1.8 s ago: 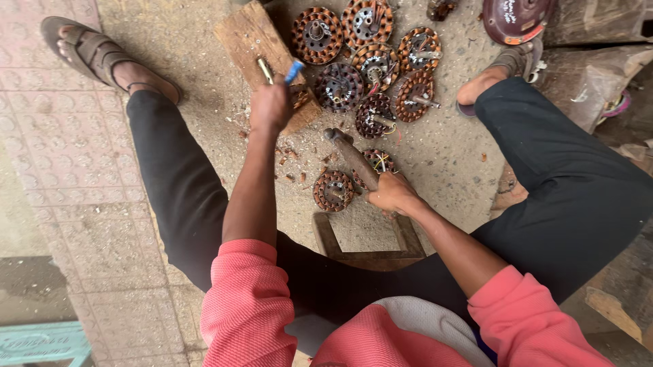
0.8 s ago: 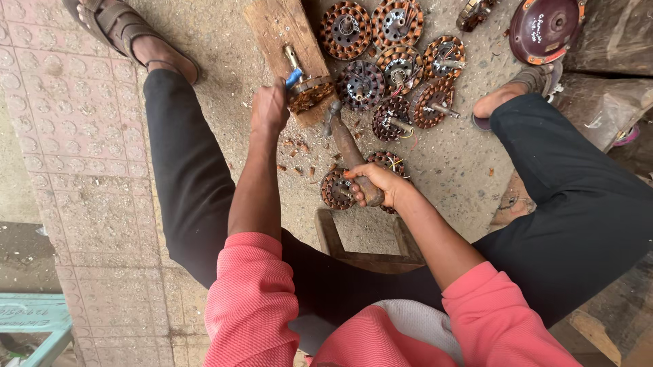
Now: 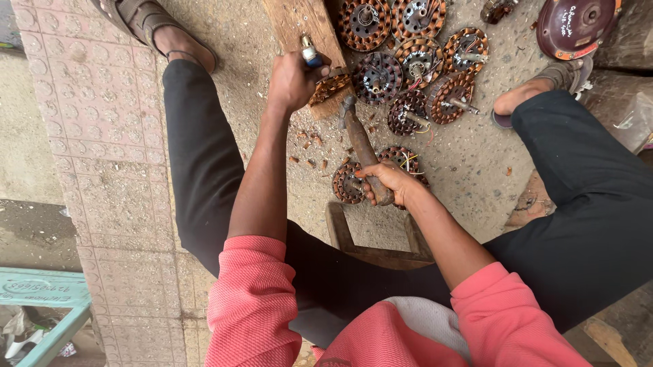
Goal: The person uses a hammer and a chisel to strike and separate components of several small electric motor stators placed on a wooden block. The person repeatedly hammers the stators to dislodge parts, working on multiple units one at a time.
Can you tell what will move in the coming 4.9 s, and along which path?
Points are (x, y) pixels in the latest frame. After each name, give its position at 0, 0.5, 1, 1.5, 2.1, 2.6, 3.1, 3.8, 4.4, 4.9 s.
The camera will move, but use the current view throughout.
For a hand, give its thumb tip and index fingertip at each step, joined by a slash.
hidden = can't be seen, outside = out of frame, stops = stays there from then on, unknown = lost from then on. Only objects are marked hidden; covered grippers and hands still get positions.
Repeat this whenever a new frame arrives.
ball-peen hammer with wooden handle: (363, 149) (367, 142) (355, 112) (369, 127) (395, 159) (402, 106) (389, 101) (401, 164) (404, 115) (359, 133)
chisel with blue grip: (309, 63) (312, 70) (325, 65) (330, 67) (312, 62) (327, 67) (316, 76) (297, 59) (300, 74) (316, 85)
left hand: (323, 63)/(322, 63) (320, 67)/(324, 63) (332, 75)/(334, 62) (337, 74)/(335, 65) (316, 72)/(321, 64) (318, 78)/(327, 66) (307, 79)/(316, 63) (304, 71)/(305, 62) (310, 74)/(314, 73) (320, 87)/(319, 66)
right hand: (357, 173)/(361, 176) (367, 174)/(369, 176) (377, 190)/(376, 171) (390, 183)/(391, 171) (405, 203)/(409, 200) (376, 180)/(382, 169) (397, 209)/(400, 200) (407, 208)/(412, 206) (432, 212)/(435, 197) (376, 192)/(381, 182)

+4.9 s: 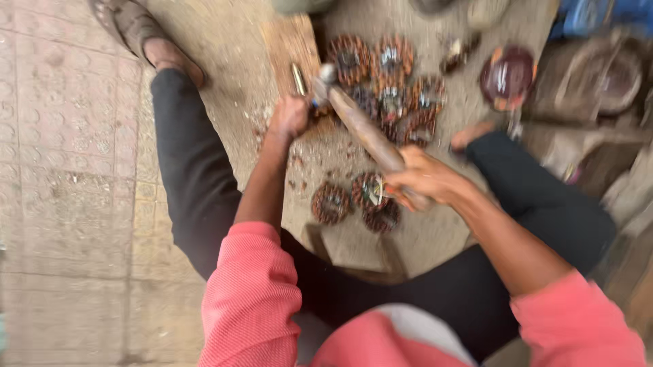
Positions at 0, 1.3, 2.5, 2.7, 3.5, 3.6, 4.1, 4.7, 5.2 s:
ball-peen hammer with wooden handle: (365, 131) (354, 132) (373, 171) (370, 171) (376, 116) (402, 95) (364, 177) (356, 151) (391, 145)
chisel with blue grip: (311, 104) (306, 101) (307, 78) (306, 82) (303, 88) (306, 97) (289, 93) (293, 106) (297, 78)
left hand: (315, 106)/(316, 88) (294, 103)/(307, 90) (309, 79)/(307, 84) (301, 81)/(305, 85) (308, 87)/(312, 76) (302, 97)/(303, 81) (292, 100)/(291, 94) (302, 95)/(305, 81) (303, 85)/(299, 88)
right hand: (379, 182)/(382, 174) (369, 183)/(372, 180) (377, 207)/(382, 207) (377, 208)/(382, 207) (384, 179)/(389, 173) (418, 178)/(427, 179) (383, 221)/(387, 217) (378, 187)/(381, 181) (402, 196)/(403, 194)

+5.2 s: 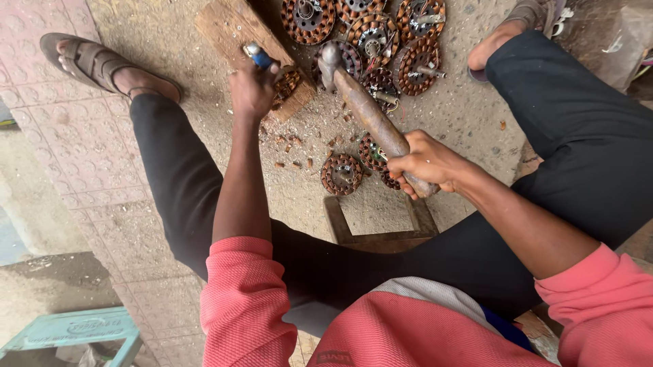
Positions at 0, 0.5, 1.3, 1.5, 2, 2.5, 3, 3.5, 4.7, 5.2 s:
ball-peen hammer with wooden handle: (370, 115) (342, 74) (301, 62) (318, 109) (361, 127) (363, 132) (362, 135) (361, 137) (341, 82) (417, 81)
chisel with blue grip: (262, 63) (275, 78) (278, 78) (269, 81) (240, 92) (245, 58) (264, 50) (250, 74) (275, 77) (291, 62)
left hand: (270, 69)/(269, 73) (275, 76)/(275, 67) (283, 81)/(276, 70) (282, 81)/(277, 74) (253, 78)/(258, 73) (263, 63)/(261, 65) (259, 51)/(269, 65) (266, 82)/(263, 87) (281, 75)/(282, 68) (292, 72)/(291, 54)
right hand: (395, 171)/(396, 168) (371, 167)/(380, 167) (369, 156)/(373, 153) (345, 156)/(356, 150) (380, 180)/(384, 175) (378, 174)/(383, 176) (372, 177)/(380, 179) (374, 177)/(379, 178) (371, 179)/(381, 172) (341, 178)/(338, 162)

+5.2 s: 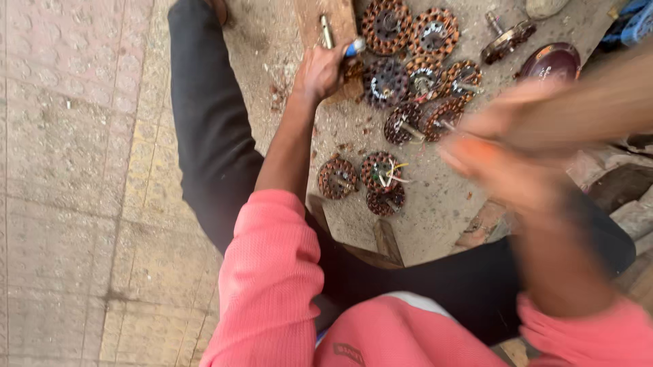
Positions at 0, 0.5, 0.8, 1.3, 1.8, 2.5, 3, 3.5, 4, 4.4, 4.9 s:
ball-peen hammer with wooden handle: (587, 110) (408, 151) (462, 87) (428, 132) (464, 105) (399, 94) (404, 94) (404, 82) (400, 96) (404, 118) (353, 110)
chisel with blue grip: (348, 52) (340, 43) (345, 56) (335, 43) (332, 55) (331, 59) (341, 60) (333, 47) (338, 60) (339, 56) (317, 62)
left hand: (345, 61)/(350, 46) (339, 51)/(341, 38) (344, 62)/(346, 57) (333, 51)/(338, 46) (337, 54)/(334, 49) (345, 59)/(338, 57) (324, 55)/(341, 37) (326, 56)/(330, 40) (332, 60)/(336, 47) (338, 64)/(331, 60) (326, 66)/(318, 66)
right hand: (446, 163)/(450, 148) (415, 198)/(417, 194) (408, 143)/(419, 134) (424, 184)/(423, 181) (466, 198)/(457, 188) (404, 158)/(408, 146) (417, 163)/(422, 160) (426, 161)/(429, 159) (421, 171)/(423, 165) (407, 176)/(408, 170) (358, 120)/(356, 125)

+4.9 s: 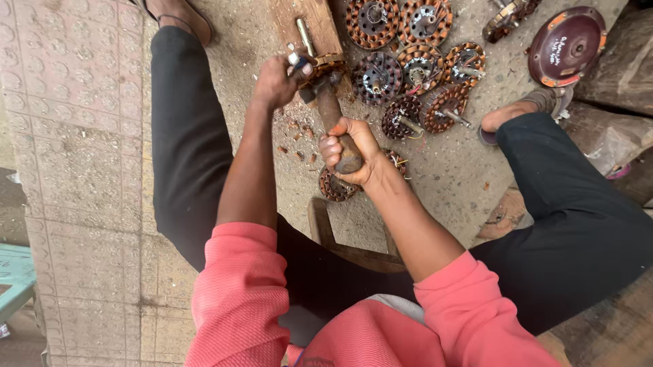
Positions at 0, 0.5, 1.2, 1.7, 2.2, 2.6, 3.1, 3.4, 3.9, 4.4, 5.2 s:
ball-peen hammer with wooden handle: (332, 115) (338, 115) (335, 114) (402, 77) (393, 97) (451, 74) (403, 146) (436, 88) (368, 129) (396, 119) (375, 90)
chisel with blue grip: (297, 65) (307, 38) (321, 43) (320, 49) (321, 43) (327, 49) (303, 27) (311, 44) (292, 24) (306, 27) (318, 45)
left hand: (306, 69)/(300, 69) (319, 44)/(317, 39) (318, 50)/(317, 47) (317, 52)/(323, 45) (318, 52)/(324, 41) (321, 58)/(326, 37) (312, 37)/(314, 31) (314, 48)/(312, 31) (300, 46)/(297, 49) (319, 36)/(314, 36) (306, 41)/(319, 34)
right hand: (337, 124)/(337, 130) (342, 126)/(339, 133) (339, 131)/(341, 137) (372, 177)/(384, 163) (362, 150)/(365, 137) (386, 159)/(397, 156) (408, 191)/(414, 195) (447, 191)/(440, 185) (386, 192)/(390, 190) (406, 184)/(407, 180) (386, 155)/(394, 153)

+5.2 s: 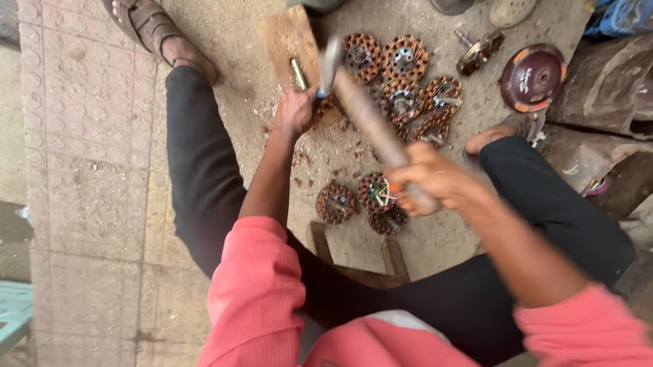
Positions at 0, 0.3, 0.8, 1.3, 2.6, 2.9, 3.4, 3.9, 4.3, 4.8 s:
ball-peen hammer with wooden handle: (372, 124) (411, 122) (363, 138) (355, 159) (355, 145) (381, 106) (421, 88) (412, 142) (397, 132) (428, 87)
chisel with blue grip: (318, 94) (318, 99) (315, 99) (298, 102) (310, 84) (305, 88) (319, 92) (302, 84) (310, 81) (315, 90)
left hand: (308, 91)/(319, 85) (307, 105)/(316, 96) (316, 100)/(313, 89) (310, 106)/(309, 91) (310, 86)/(309, 90) (311, 93)/(310, 94) (320, 100)/(325, 95) (310, 91)/(305, 91) (311, 90)/(308, 92) (316, 99)/(315, 85)
right hand: (386, 177)/(393, 176) (379, 165)/(376, 162) (375, 187)/(376, 180) (363, 183)/(357, 187) (359, 164)/(358, 168) (403, 188)/(401, 169) (409, 164)/(413, 153) (440, 199)/(438, 192) (429, 200)/(426, 192) (392, 165)/(392, 146)

